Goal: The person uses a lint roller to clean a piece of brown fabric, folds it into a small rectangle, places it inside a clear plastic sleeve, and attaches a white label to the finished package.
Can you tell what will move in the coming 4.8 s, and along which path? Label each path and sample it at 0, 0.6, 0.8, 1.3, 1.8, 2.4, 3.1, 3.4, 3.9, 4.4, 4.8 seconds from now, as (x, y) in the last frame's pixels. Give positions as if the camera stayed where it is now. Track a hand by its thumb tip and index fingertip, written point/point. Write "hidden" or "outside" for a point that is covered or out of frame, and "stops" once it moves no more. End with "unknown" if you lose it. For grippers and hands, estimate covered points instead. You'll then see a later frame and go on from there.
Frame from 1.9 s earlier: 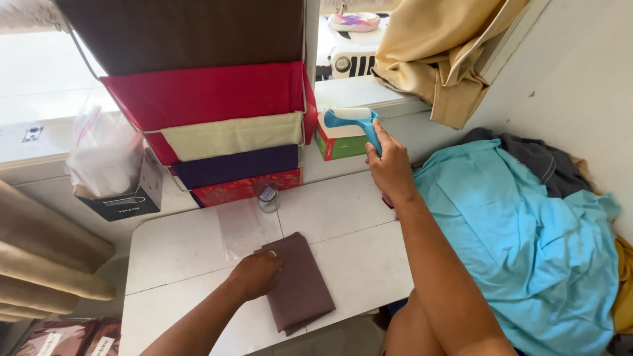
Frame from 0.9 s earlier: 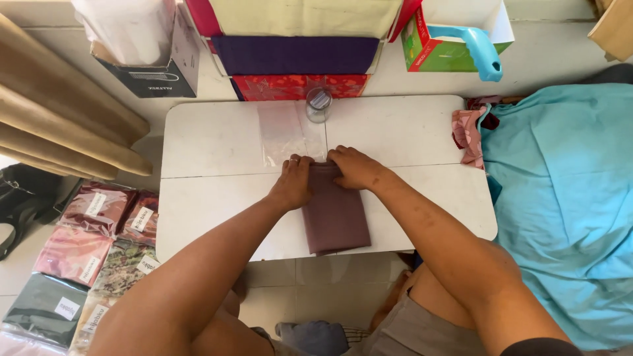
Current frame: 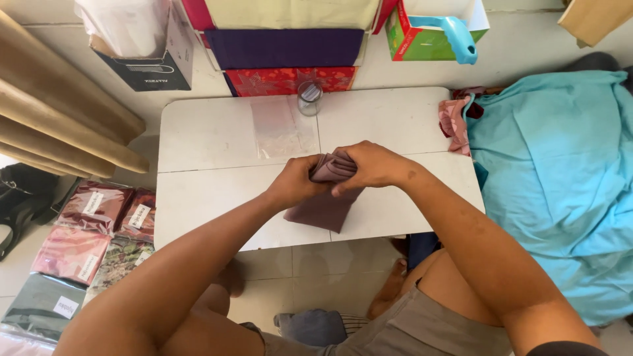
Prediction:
blue lint roller: (447, 24) (447, 24) (447, 24) (447, 24) (447, 24) (445, 19) (331, 167) (347, 165) (357, 162) (345, 163) (375, 162)
folded brown fabric: (327, 193) (342, 170) (334, 174) (329, 190) (328, 185) (331, 194) stops
left hand: (331, 189)/(330, 172) (301, 185)/(305, 166) (291, 194)/(302, 179) (300, 208)/(302, 201) (312, 183)/(315, 170) (371, 231)/(362, 199) (370, 237)/(365, 207) (369, 237)/(364, 207) (353, 217)/(341, 202) (356, 205)/(302, 189) (362, 209)/(303, 190)
right hand: (341, 193)/(342, 171) (379, 171)/(376, 158) (374, 177)/(365, 174) (352, 200)/(357, 191) (360, 198)/(352, 185) (433, 30)/outside (352, 173)/(345, 157) (370, 169)/(361, 157) (381, 165)/(370, 156) (364, 165)/(357, 156) (394, 166)/(385, 154)

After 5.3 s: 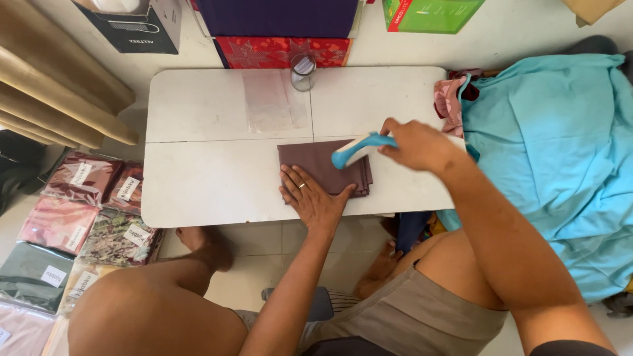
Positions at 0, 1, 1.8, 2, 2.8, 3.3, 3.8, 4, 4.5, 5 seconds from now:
blue lint roller: (362, 145) (350, 148) (369, 162) (333, 168) (304, 172) (307, 171) (301, 153) (314, 150) (375, 139) (354, 137)
left hand: (355, 189)/(294, 167) (354, 193)/(295, 167) (286, 176)/(279, 165) (287, 178)/(283, 169) (284, 177)/(282, 173) (279, 172)/(281, 171) (276, 170)/(279, 168) (276, 170)/(278, 167) (289, 182)/(279, 166) (285, 179)/(274, 158)
right hand: (386, 152)/(385, 140) (369, 153)/(357, 144) (387, 166)/(371, 159) (350, 170)/(336, 162) (322, 172)/(310, 165) (322, 172)/(311, 166) (319, 152)/(306, 146) (326, 144)/(314, 143) (391, 141)/(378, 135) (365, 150)/(363, 142)

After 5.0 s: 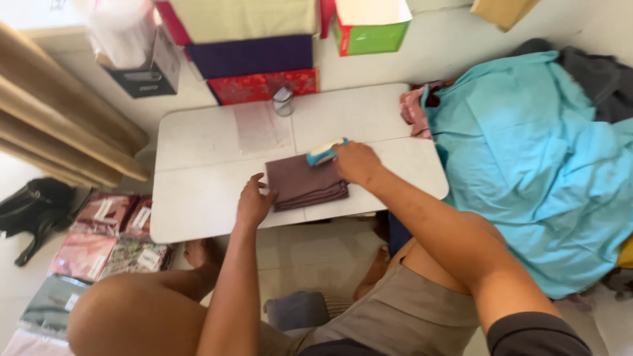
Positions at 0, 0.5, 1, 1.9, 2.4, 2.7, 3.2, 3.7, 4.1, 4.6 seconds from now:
blue lint roller: (330, 153) (360, 100) (387, 10) (372, 25) stops
clear plastic sleeve: (261, 127) (261, 127) (261, 127) (261, 127) (251, 136) (252, 125) (232, 142) (286, 130) (310, 145) (292, 151)
left hand: (276, 196)/(264, 180) (285, 194)/(279, 176) (321, 210)/(316, 186) (327, 214)/(320, 203) (264, 185)/(265, 185) (229, 159)/(210, 167) (225, 152)/(233, 144) (264, 151)/(273, 144) (274, 147)/(225, 122) (234, 142)/(235, 137)
right hand: (339, 162)/(338, 156) (383, 112)/(379, 99) (393, 14)/(396, 9) (85, 57)/(86, 33) (245, 164)/(247, 153) (234, 149)/(236, 148) (239, 196)/(237, 166) (306, 153)/(307, 121) (332, 149)/(325, 104) (332, 131)/(320, 97)

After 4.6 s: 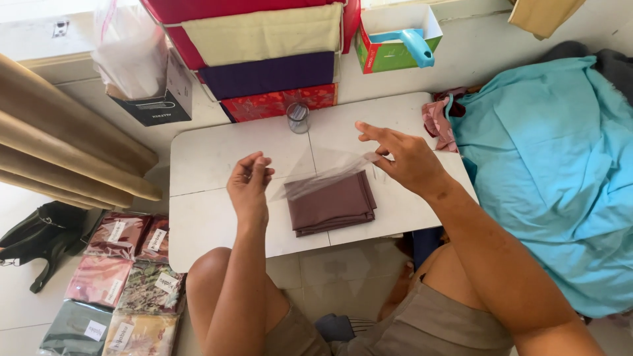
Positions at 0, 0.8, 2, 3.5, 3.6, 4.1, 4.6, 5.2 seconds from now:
folded brown fabric: (330, 203) (330, 203) (330, 203) (324, 206) (329, 202) (374, 193) (355, 180) (349, 169)
clear plastic sleeve: (321, 170) (334, 210) (321, 202) (242, 205) (243, 202) (237, 202) stops
left hand: (262, 161)/(262, 155) (325, 183)/(318, 177) (311, 189)/(287, 153) (265, 214)/(249, 191) (265, 214)/(250, 191) (311, 191)/(285, 172) (323, 189)/(320, 168) (300, 196)/(305, 162)
right hand: (369, 152)/(359, 119) (365, 164)/(364, 130) (342, 185)/(342, 179) (337, 206)/(351, 192) (340, 204)/(352, 189) (393, 192)/(392, 161) (390, 178)/(388, 154) (394, 163)/(389, 153)

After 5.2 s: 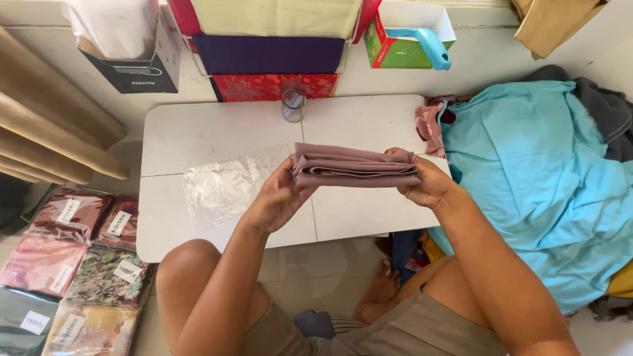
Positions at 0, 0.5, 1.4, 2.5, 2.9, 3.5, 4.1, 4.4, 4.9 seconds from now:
folded brown fabric: (356, 166) (326, 168) (349, 224) (366, 200) (366, 197) (368, 194) (366, 196) (376, 192) (371, 187)
clear plastic sleeve: (235, 188) (235, 188) (235, 188) (287, 195) (286, 192) (298, 180) (294, 171) (294, 169) (314, 161)
left hand: (303, 190)/(310, 155) (296, 156)/(282, 152) (349, 213)/(342, 194) (304, 195)/(307, 184) (307, 187)/(307, 185) (323, 176)/(323, 172) (325, 175)/(325, 175) (318, 165)/(318, 168) (328, 168)/(326, 170)
right hand: (395, 164)/(391, 154) (393, 177)/(349, 145) (345, 241)/(332, 190) (360, 198)/(355, 183) (360, 196)/(356, 180) (358, 197)/(355, 179) (357, 204)/(348, 185) (370, 201)/(357, 185) (365, 189)/(360, 166)

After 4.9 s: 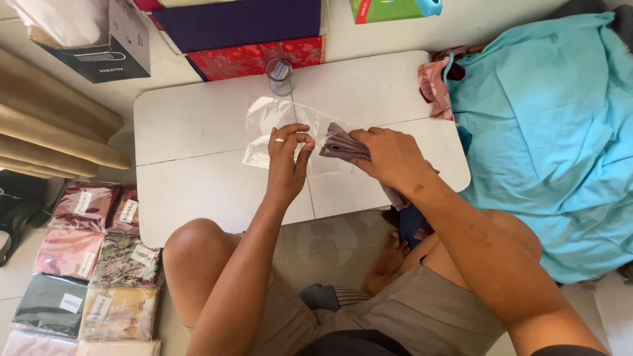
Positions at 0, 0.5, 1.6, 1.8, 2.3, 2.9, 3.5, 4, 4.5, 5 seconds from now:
folded brown fabric: (366, 158) (359, 161) (341, 176) (335, 174) (314, 159) (323, 174) (303, 162) (311, 163) (288, 176) (296, 165)
clear plastic sleeve: (295, 136) (285, 139) (269, 154) (274, 152) (255, 137) (264, 145) (254, 154) (258, 160) (258, 169) (272, 161)
left hand: (315, 142)/(314, 144) (330, 145)/(315, 134) (260, 171)/(303, 154) (258, 171)/(301, 155) (244, 165)/(296, 139) (272, 150)/(317, 143) (235, 139)/(280, 133) (243, 153)/(289, 156) (228, 162)/(280, 151) (253, 159)/(305, 139)
right hand: (360, 162)/(353, 136) (351, 166)/(344, 134) (334, 165)/(324, 123) (338, 159)/(330, 130) (314, 171)/(326, 164) (307, 240)/(294, 163) (312, 196)/(293, 175) (330, 179)/(320, 157) (306, 207)/(296, 184) (305, 191)/(298, 172)

